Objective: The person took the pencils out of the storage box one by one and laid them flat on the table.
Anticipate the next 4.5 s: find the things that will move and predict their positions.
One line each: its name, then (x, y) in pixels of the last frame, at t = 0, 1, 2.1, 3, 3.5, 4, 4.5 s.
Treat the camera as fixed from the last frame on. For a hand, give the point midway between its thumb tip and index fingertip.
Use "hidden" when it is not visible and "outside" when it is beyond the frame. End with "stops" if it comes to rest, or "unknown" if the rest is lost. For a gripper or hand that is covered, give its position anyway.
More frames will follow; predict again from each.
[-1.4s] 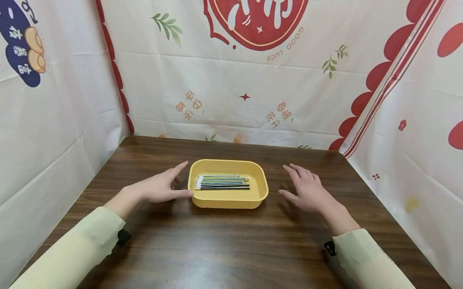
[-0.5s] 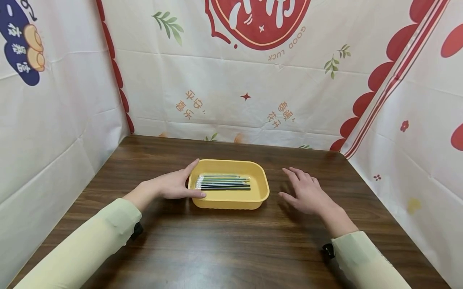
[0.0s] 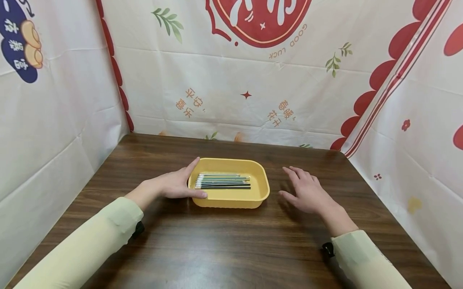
black pencil with white eraser: (224, 189) (224, 189) (224, 189) (223, 189) (224, 188) (223, 186) (227, 175)
right hand: (289, 180) (253, 161) (234, 176) (232, 191) (233, 189) (229, 187) (232, 176)

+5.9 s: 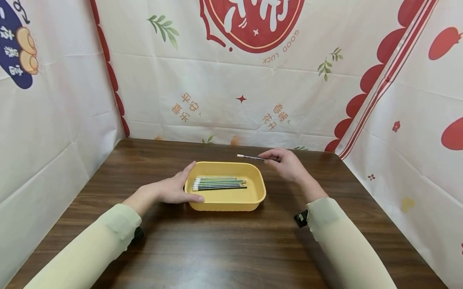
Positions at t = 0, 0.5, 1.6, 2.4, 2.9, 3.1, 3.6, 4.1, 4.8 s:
black pencil with white eraser: (263, 158) (278, 161) (282, 172) stops
right hand: (270, 159) (286, 160) (288, 171) (288, 170) (288, 169) (287, 169) (289, 164) (290, 160) (264, 160)

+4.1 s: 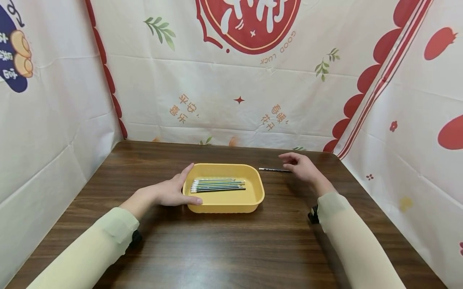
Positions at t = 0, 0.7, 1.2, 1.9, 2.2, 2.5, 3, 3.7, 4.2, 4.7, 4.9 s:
right hand: (288, 161) (262, 161) (243, 167) (226, 177) (225, 179) (225, 188) (226, 193) (225, 195) (227, 193) (225, 189) (224, 188)

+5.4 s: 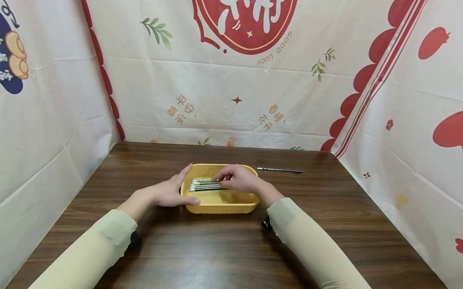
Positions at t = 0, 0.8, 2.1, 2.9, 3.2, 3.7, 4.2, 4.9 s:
black pencil with white eraser: (223, 181) (242, 172) (277, 167) (282, 176) stops
right hand: (224, 183) (246, 172) (281, 166) (286, 176) stops

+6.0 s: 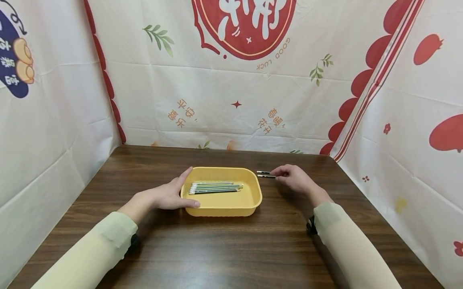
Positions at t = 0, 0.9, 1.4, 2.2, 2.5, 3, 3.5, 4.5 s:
right hand: (281, 177) (254, 170) (237, 174) (226, 181) (225, 186) (225, 191) (225, 192) (225, 195)

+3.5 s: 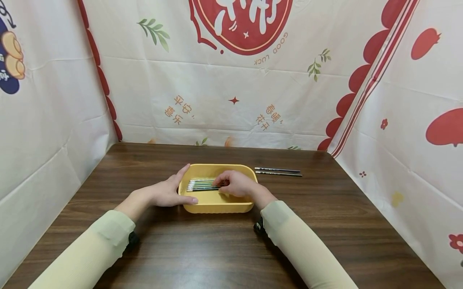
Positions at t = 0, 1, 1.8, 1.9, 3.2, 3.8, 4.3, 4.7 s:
black pencil with white eraser: (213, 189) (213, 190) (214, 190) (215, 190) (235, 168) (267, 166) (277, 176) (278, 179)
right hand: (223, 189) (223, 192) (222, 191) (221, 190) (242, 169) (274, 166) (284, 176) (285, 179)

